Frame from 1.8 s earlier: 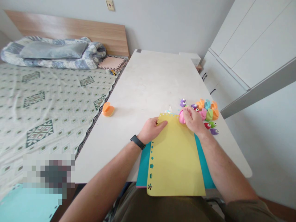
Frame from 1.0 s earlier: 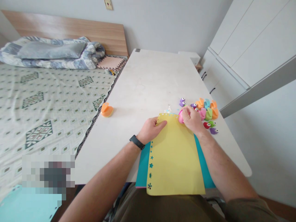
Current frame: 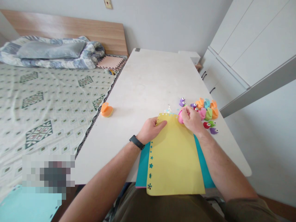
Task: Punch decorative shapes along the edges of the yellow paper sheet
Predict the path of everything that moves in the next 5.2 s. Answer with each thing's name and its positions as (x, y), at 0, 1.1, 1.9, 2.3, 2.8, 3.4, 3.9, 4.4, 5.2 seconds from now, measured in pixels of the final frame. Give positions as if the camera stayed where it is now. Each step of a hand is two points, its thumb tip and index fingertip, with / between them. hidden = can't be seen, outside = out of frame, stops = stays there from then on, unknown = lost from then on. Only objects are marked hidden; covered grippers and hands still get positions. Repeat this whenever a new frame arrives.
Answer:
right hand: (183, 109)/(181, 113) (181, 111)/(181, 114) (181, 122)/(181, 114) (181, 126)/(179, 114) (183, 120)/(181, 111) stops

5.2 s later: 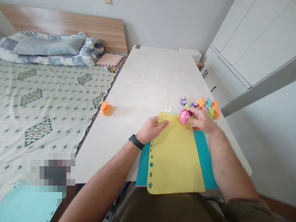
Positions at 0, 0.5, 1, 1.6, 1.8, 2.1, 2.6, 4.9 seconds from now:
yellow paper sheet: (175, 152) (175, 152) (175, 152) (175, 152) (175, 152) (175, 151) (175, 152) (171, 158)
pink craft punch: (185, 117) (185, 117) (184, 117) (184, 118) (184, 117) (184, 116) (194, 107) (94, 126)
left hand: (171, 123)/(169, 124) (171, 123)/(169, 124) (171, 123)/(169, 125) (170, 123)/(169, 124) (170, 122)/(169, 124) (170, 122)/(168, 124) (169, 122)/(168, 124) (165, 125)/(167, 124)
right hand: (184, 119)/(182, 112) (184, 118)/(182, 112) (183, 119)/(181, 112) (183, 116)/(182, 113) (183, 116)/(182, 113) (184, 117)/(182, 111) (196, 105)/(194, 101) (87, 121)/(99, 124)

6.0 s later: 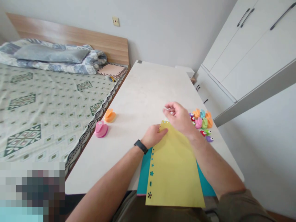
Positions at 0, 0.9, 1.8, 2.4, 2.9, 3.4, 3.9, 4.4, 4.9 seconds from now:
yellow paper sheet: (174, 162) (177, 162) (178, 160) (178, 158) (178, 157) (177, 155) stops
light green craft punch: (204, 123) (205, 124) (191, 116) (191, 117) (191, 120) (190, 120) stops
left hand: (169, 130)/(166, 133) (171, 130)/(169, 133) (171, 129)/(171, 130) (171, 128)/(171, 127) (170, 126)/(171, 126) stops
right hand: (164, 110)/(166, 107) (206, 121)/(208, 119) (191, 117)/(190, 111) (192, 118)/(189, 112) (190, 121)/(188, 113) (189, 119)/(186, 115) stops

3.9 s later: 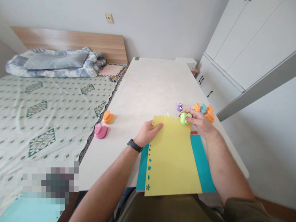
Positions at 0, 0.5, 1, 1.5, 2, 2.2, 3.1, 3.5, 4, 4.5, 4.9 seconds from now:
light green craft punch: (185, 118) (184, 119) (184, 119) (183, 120) (183, 120) (183, 121) (184, 121) (185, 120) (189, 114) (189, 112) (184, 111)
left hand: (164, 124)/(166, 123) (164, 124)/(166, 123) (164, 124)/(166, 123) (164, 124)/(166, 123) (164, 125)/(166, 123) (164, 125)/(166, 124) (165, 126)/(167, 125) (165, 126)/(167, 124) (165, 125)/(167, 124) (164, 126)/(166, 126) (164, 128)/(164, 130)
right hand: (185, 118)/(182, 112) (185, 116)/(182, 113) (185, 116)/(182, 113) (184, 117)/(182, 114) (183, 117)/(181, 115) (183, 117)/(181, 115) (183, 116)/(183, 115) (185, 116)/(183, 114) (193, 107)/(190, 109) (195, 106)/(191, 107) (194, 101)/(184, 107)

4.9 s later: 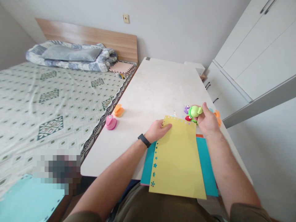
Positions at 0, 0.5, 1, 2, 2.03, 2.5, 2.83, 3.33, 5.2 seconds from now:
yellow paper sheet: (179, 156) (177, 158) (176, 162) (177, 162) (177, 162) (178, 162) (178, 162) (178, 161) hidden
light green craft punch: (196, 111) (189, 107) (181, 108) (181, 110) (182, 109) (190, 106) (195, 105) (190, 110) (123, 115)
left hand: (174, 126)/(173, 128) (172, 126)/(171, 130) (175, 132)/(168, 136) stops
right hand: (206, 103)/(194, 108) (200, 95)/(183, 104) (178, 110)/(180, 104) (183, 107)/(185, 107) (184, 106)/(186, 107) (198, 99)/(188, 105) (200, 101)/(191, 105) (194, 102)/(184, 110) (115, 109)/(121, 115)

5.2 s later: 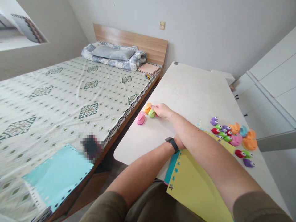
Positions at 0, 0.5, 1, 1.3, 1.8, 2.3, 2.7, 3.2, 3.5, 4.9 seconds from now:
yellow paper sheet: hidden hidden (203, 172) (206, 172) (207, 169) (207, 169) (210, 168) (210, 168) stops
pink craft punch: (236, 140) (236, 140) (236, 140) (236, 140) (237, 139) (244, 139) (245, 133) (235, 133) (233, 133) (238, 133)
right hand: (148, 106)/(152, 113) (155, 105)/(158, 104) (204, 116)/(205, 111) (246, 127)/(250, 126) (238, 133)/(240, 136) (240, 134)/(245, 139) (252, 132)/(250, 134) (237, 137)/(240, 133) (236, 138)/(238, 132) (244, 133)/(240, 131)

